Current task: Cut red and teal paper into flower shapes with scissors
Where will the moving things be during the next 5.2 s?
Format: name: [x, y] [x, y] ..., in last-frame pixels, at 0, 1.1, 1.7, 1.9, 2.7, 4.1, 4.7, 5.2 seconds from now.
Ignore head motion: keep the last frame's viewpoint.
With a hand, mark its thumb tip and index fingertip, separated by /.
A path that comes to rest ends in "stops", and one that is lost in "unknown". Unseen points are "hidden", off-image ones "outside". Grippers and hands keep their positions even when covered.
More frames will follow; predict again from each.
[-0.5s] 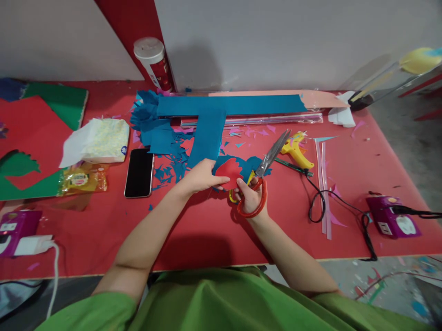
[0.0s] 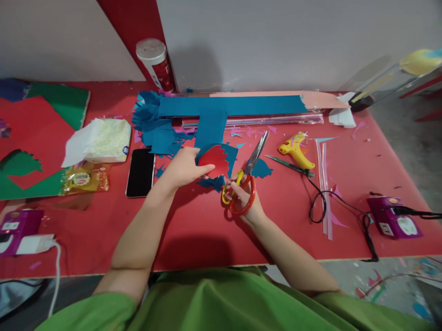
scissors with red and yellow handles: [246, 173] [224, 182] [226, 183] [227, 184] [231, 187] stops
red paper petal template: [214, 161] [192, 138] [195, 142] [198, 144] [203, 148] stops
short wide teal paper strip: [211, 131] [205, 122] [208, 124] [210, 124] [213, 130] stops
left hand: [215, 167]/[210, 169] [197, 143]/[193, 137] [201, 146]/[197, 143] [202, 147]/[197, 143] [206, 151]/[200, 146] [212, 154]/[204, 151] stops
right hand: [230, 183]/[234, 181] [231, 215]/[213, 190] [239, 208]/[215, 190] [242, 204]/[214, 191] [247, 204]/[218, 201] [255, 203]/[222, 206] stops

